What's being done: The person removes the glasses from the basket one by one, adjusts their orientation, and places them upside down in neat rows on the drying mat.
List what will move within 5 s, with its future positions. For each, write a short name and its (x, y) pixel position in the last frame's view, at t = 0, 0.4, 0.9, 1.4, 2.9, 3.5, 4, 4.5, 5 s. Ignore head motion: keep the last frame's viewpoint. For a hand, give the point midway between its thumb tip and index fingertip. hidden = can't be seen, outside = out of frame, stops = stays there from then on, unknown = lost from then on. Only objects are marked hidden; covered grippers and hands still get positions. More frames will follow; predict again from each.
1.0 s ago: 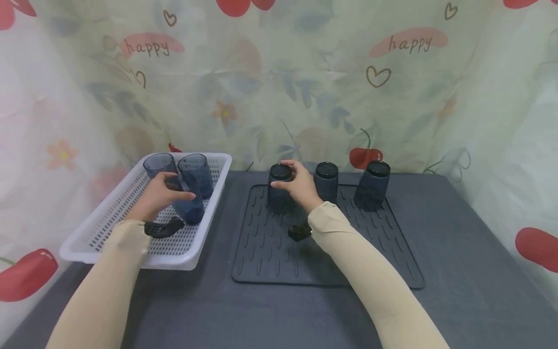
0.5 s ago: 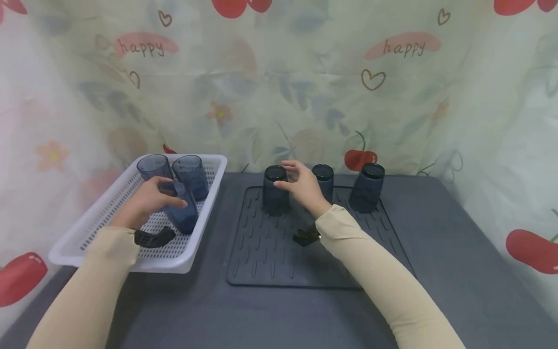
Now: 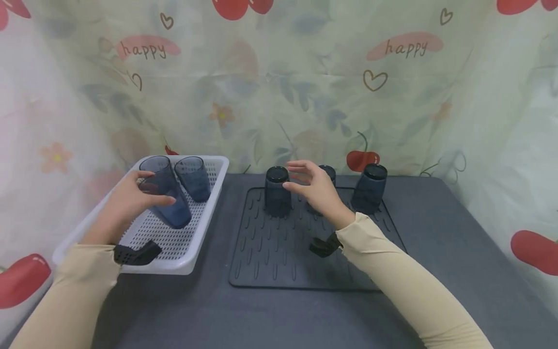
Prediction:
dark blue translucent glass: (170, 202) (164, 185) (207, 185) (248, 204) (292, 227) (297, 232) (300, 235) stops
left hand: (168, 185) (162, 168) (192, 174) (224, 196) (271, 218) (275, 232) (284, 241) (292, 246) (296, 248)
right hand: (285, 174) (297, 174) (310, 173) (308, 185) (308, 229) (316, 223) (319, 214) (309, 213) (306, 213)

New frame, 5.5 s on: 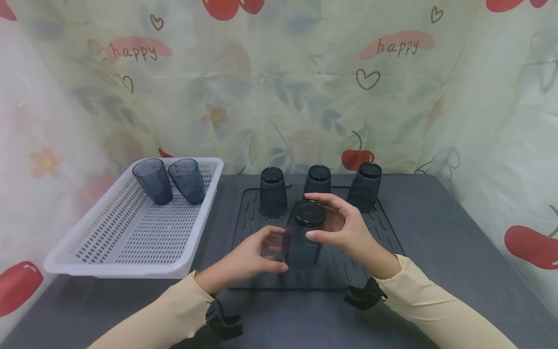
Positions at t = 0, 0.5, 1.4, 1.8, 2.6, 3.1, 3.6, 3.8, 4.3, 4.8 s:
dark blue translucent glass: (304, 235) (315, 235) (350, 228) (366, 226) (380, 228) stops
left hand: (288, 245) (275, 248) (270, 251) (270, 250) (270, 249) (271, 250) (272, 250) (271, 243) (247, 198) (208, 157)
right hand: (306, 213) (316, 214) (351, 207) (366, 203) (378, 206) (379, 206) (381, 210) stops

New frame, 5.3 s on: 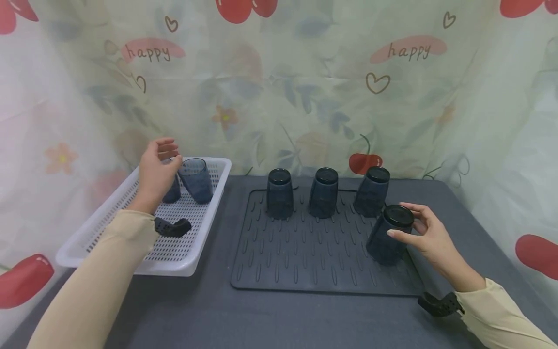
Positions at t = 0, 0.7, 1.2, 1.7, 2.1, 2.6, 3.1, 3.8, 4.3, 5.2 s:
dark blue translucent glass: (170, 188) (170, 188) (170, 188) (170, 188) (170, 188) (170, 188) (170, 188) (170, 188) (162, 179) (162, 179)
left hand: (181, 148) (163, 146) (160, 153) (157, 159) (159, 165) (159, 168) (157, 167) (160, 164) (162, 163) (165, 165)

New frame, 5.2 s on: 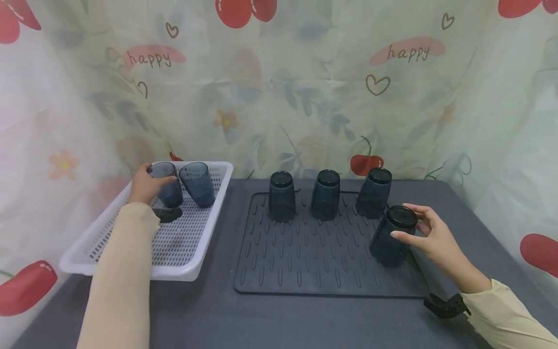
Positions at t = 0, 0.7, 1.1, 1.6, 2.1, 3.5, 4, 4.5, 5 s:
dark blue translucent glass: (166, 184) hidden hidden (166, 187) (166, 192) hidden (168, 206) (168, 184) (207, 186)
right hand: (393, 216) (393, 216) (392, 216) (393, 216) (392, 216) (393, 216) (409, 202) (415, 189) (404, 188)

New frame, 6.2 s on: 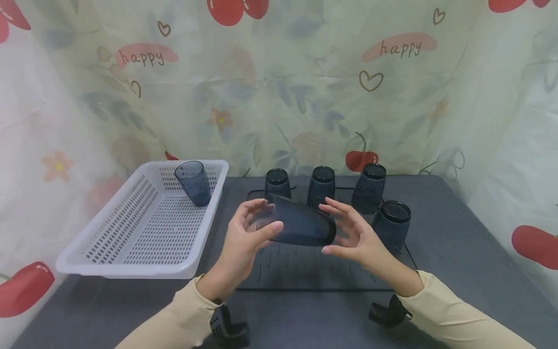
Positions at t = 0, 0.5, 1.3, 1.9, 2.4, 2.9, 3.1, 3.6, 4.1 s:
dark blue translucent glass: (295, 223) (304, 229) (313, 240) (316, 243) (319, 249) (322, 247) (325, 245) (333, 235) (333, 232)
left hand: (273, 212) (283, 217) (286, 231) (301, 248) (314, 258) (309, 253) (300, 249) (282, 247) (276, 249)
right hand: (323, 222) (318, 232) (327, 236) (333, 223) (325, 227) (327, 225) (331, 222) (337, 215) (334, 212)

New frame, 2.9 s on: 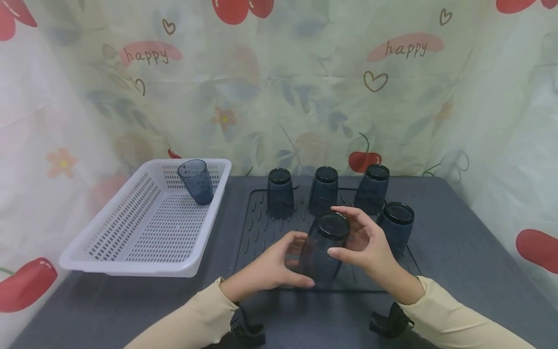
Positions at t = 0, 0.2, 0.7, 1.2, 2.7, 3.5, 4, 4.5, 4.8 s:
dark blue translucent glass: (324, 248) (328, 245) (336, 236) (336, 233) stops
left hand: (311, 253) (302, 249) (284, 247) (279, 249) (281, 252) (283, 250) (275, 230) (237, 159) (209, 142)
right hand: (330, 226) (334, 223) (340, 216) (337, 212) (332, 215) stops

